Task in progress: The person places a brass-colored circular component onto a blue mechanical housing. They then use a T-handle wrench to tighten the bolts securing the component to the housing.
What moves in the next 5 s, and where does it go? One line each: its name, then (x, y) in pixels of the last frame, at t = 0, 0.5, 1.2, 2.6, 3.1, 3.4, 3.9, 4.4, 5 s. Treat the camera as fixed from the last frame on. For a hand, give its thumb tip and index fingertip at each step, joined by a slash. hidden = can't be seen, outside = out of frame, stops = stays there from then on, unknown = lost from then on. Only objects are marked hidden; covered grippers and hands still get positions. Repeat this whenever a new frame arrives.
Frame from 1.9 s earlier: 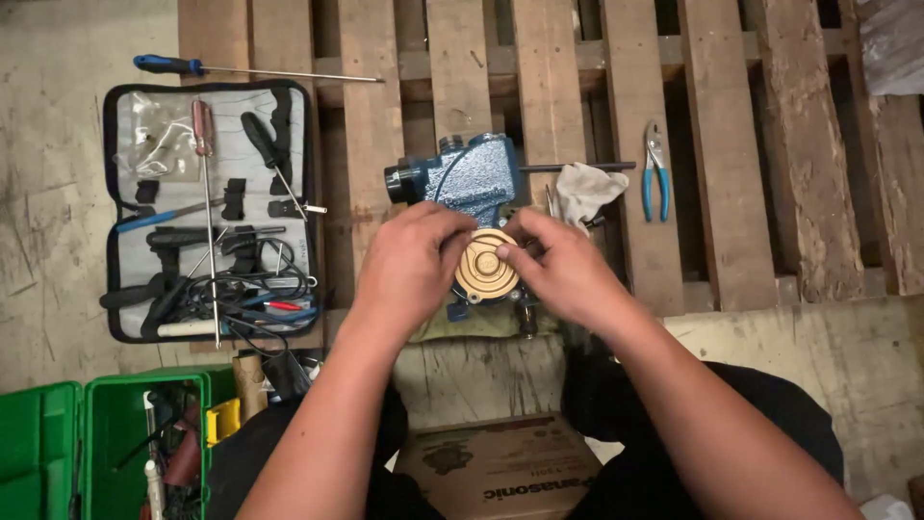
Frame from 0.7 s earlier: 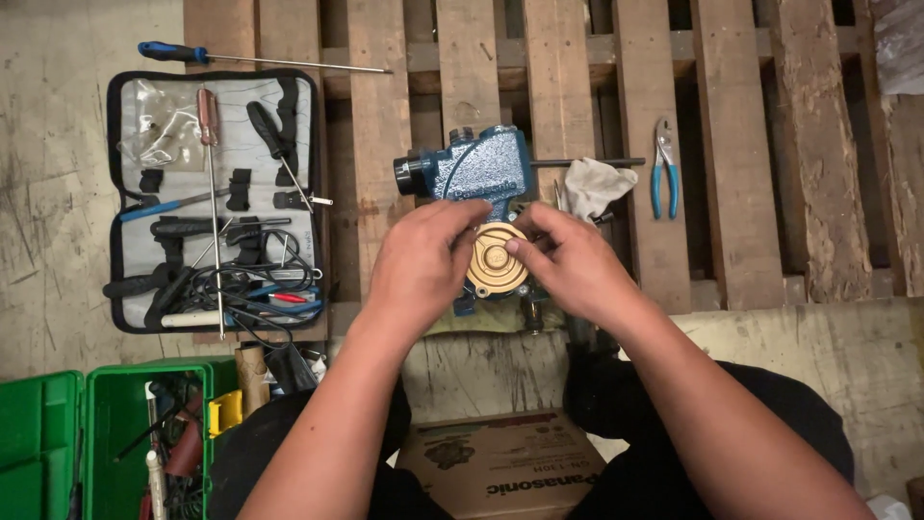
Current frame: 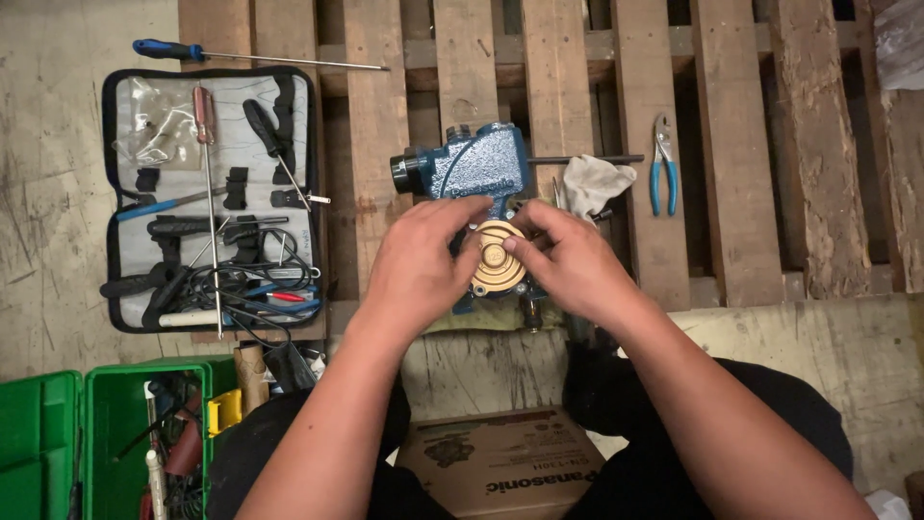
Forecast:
left hand: (475, 238)/(495, 210) (477, 226)/(485, 196) (477, 230)/(482, 193) (483, 229)/(479, 202) (480, 227)/(477, 202) (479, 229)/(485, 203) (483, 227)/(482, 221) (417, 233)/(416, 215) (378, 304)/(389, 303)

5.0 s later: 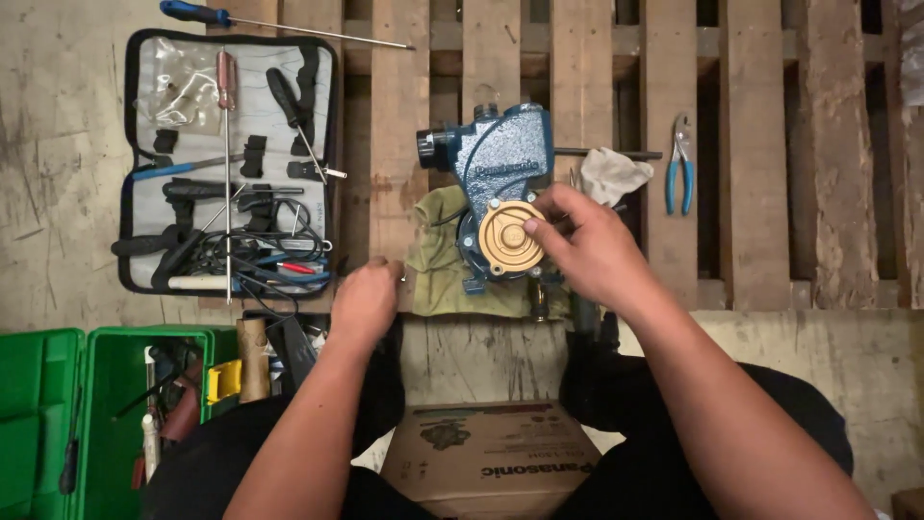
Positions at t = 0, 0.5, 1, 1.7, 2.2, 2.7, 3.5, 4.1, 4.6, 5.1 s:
small silver bolt: hidden hidden (543, 209) (566, 224) (548, 225) (550, 224) hidden hidden hidden hidden
left hand: (388, 283)/(398, 283) (482, 204)/(483, 195) (539, 214)/(542, 203) (544, 263)/(539, 187) (535, 269)/(533, 172) (506, 282)/(544, 184) (515, 283)/(545, 188) stops
right hand: (531, 226)/(532, 214) (530, 226)/(531, 216) (541, 232)/(542, 209) (575, 229)/(563, 215) (558, 232)/(548, 222) (560, 235)/(555, 228) (553, 231)/(562, 220) (560, 231)/(552, 222) (557, 229)/(571, 230) (550, 231)/(552, 217)

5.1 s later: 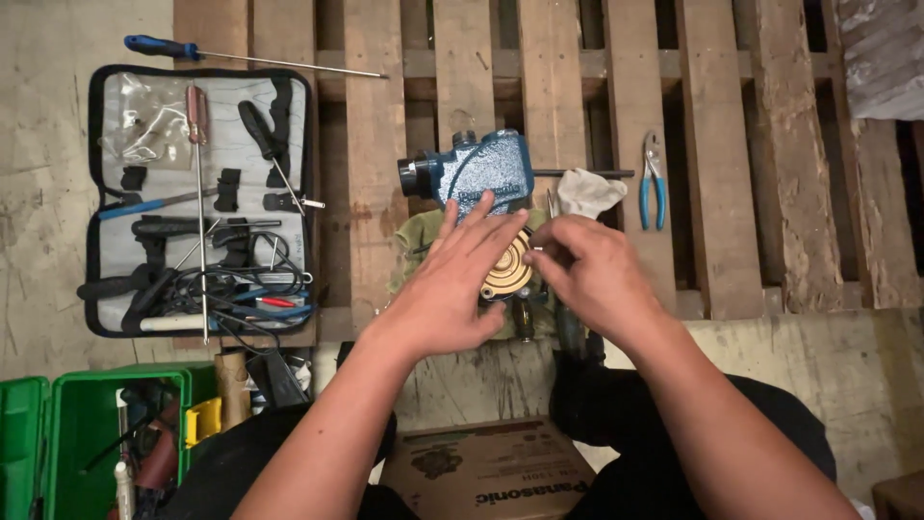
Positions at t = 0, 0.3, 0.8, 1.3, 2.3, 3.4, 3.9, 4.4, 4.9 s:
left hand: (501, 309)/(526, 216) (501, 307)/(526, 216) (503, 308)/(525, 215) (501, 307)/(526, 214) (504, 307)/(525, 216) (501, 307)/(524, 214) (502, 308)/(521, 215) (500, 312)/(520, 211) (386, 312)/(382, 291)
right hand: (529, 256)/(531, 242) (543, 258)/(535, 247) (544, 259)/(536, 251) (544, 257)/(542, 250) (533, 253)/(546, 243) (537, 250)/(551, 250) (537, 247)/(550, 251) (530, 248)/(548, 255) (525, 247)/(546, 265)

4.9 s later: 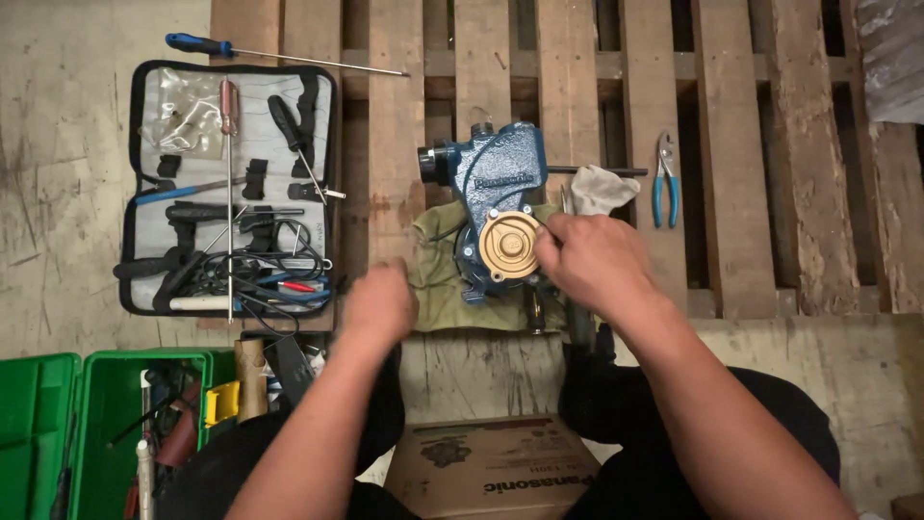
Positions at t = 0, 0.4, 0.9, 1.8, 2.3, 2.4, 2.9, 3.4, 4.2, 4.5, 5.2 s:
small silver bolt: hidden hidden (462, 288) hidden hidden hidden hidden hidden hidden (493, 276) (493, 276)
left hand: (401, 300)/(398, 280) (397, 299)/(402, 285) (468, 291)/(473, 281) (494, 285)/(497, 289) (486, 291)/(494, 292) (486, 291)/(496, 292) (489, 291)/(504, 287) (490, 277)/(515, 264) (492, 279)/(515, 261) (504, 291)/(509, 245) (494, 288)/(510, 257)

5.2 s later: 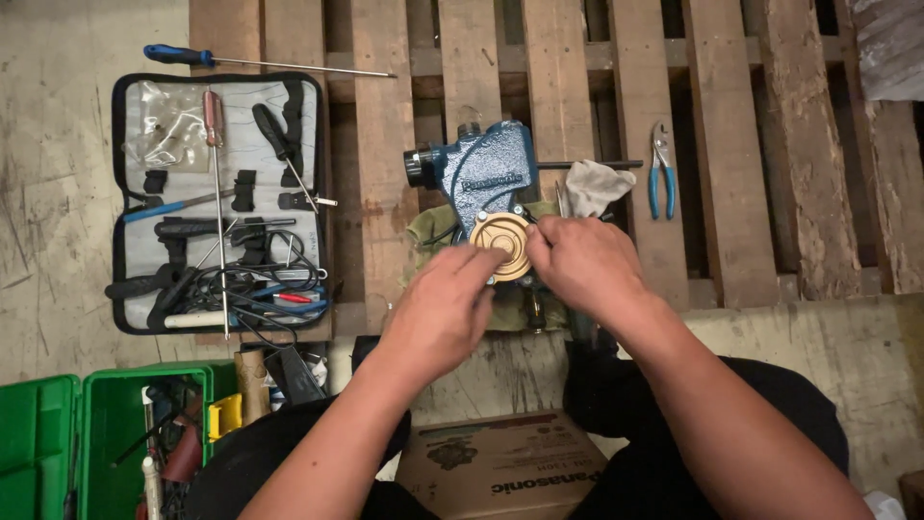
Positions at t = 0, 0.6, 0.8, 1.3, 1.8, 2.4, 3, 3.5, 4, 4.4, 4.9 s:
dark green-handled screwdriver: (580, 319) (580, 319) (580, 319) (580, 319) (580, 319) (580, 319) (580, 319) (580, 319) (580, 319) (580, 319) (588, 271)
left hand: (490, 293)/(505, 260) (502, 285)/(491, 256) (493, 287)/(505, 262) (503, 291)/(513, 265) (500, 290)/(512, 271) (500, 285)/(496, 230) (492, 217)/(477, 216) (490, 222)/(480, 208) (480, 226)/(479, 211) (485, 237)/(480, 208) (489, 250)/(480, 209)
right hand: (528, 233)/(549, 257) (526, 233)/(548, 257) (530, 230)/(550, 254) (527, 233)/(550, 256) (531, 230)/(550, 255) (528, 235)/(546, 257) (530, 237)/(546, 253) (532, 241)/(543, 239) (620, 201)/(625, 198) (606, 274)/(609, 273) (572, 278)/(584, 273)

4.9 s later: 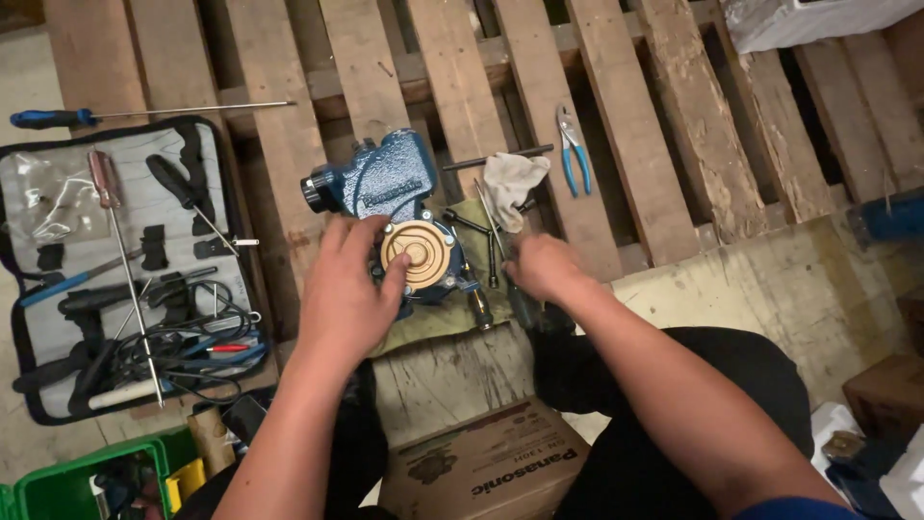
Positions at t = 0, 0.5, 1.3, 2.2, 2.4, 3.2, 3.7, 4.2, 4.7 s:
white rag: (513, 183) (513, 183) (513, 183) (513, 183) (513, 183) (510, 166) (495, 172) (470, 121) (491, 131)
ratchet wrench with gray grip: hidden hidden (526, 230) (526, 230) (526, 230) (515, 182) (456, 132) (437, 66) (469, 108)
black Y-shaped socket wrench: (489, 235) (489, 235) (489, 235) (489, 215) (487, 215) (476, 218) stops
dark green-handled screwdriver: (508, 263) (504, 259) (507, 258) (516, 231) (516, 230) (503, 257) stops
right hand: (507, 270)/(518, 263) (506, 264)/(517, 254) (496, 283)/(504, 296) (473, 261)/(486, 268) (469, 267)/(485, 274) (532, 199)/(540, 188) (518, 159)/(513, 178) (501, 87)/(495, 114) (504, 145)/(506, 143)

